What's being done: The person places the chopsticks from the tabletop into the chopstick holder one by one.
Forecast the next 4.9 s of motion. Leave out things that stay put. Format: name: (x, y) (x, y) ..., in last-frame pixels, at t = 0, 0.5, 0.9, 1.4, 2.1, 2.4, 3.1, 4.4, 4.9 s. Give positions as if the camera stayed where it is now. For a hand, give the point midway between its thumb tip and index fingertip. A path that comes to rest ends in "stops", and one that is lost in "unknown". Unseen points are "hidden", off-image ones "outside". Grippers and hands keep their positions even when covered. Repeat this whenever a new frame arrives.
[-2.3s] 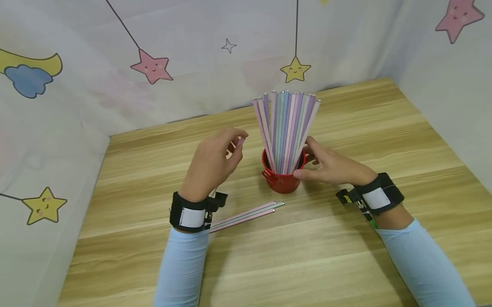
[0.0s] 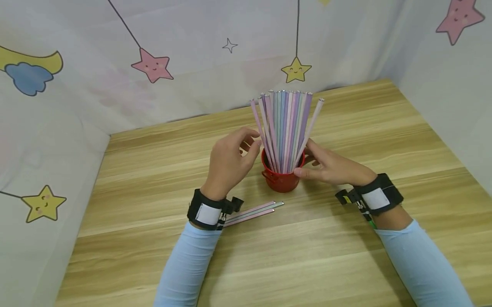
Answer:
pink chopstick: (232, 217) (232, 217) (232, 217) (229, 216) (226, 190) (214, 158) (234, 147) (260, 134) (261, 135)
left hand: (254, 139) (252, 160) (260, 199) (258, 202) (250, 169) (198, 126) (204, 128) (253, 130) (248, 155)

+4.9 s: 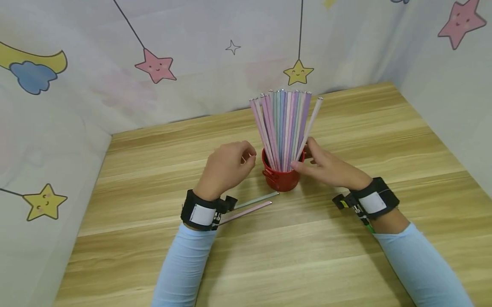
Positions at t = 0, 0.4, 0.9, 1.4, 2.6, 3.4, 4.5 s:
mint green chopstick: (238, 207) (236, 209) (224, 189) (223, 154) (261, 145) (267, 137) (267, 137)
light pink chopstick: (228, 220) (228, 220) (228, 220) (228, 220) (228, 220) (227, 220) (223, 165)
left hand: (249, 156) (255, 191) (250, 181) (224, 129) (250, 123) (263, 196) (236, 143)
right hand: (289, 148) (290, 147) (287, 158) (288, 161) (286, 163) (286, 164) (284, 166)

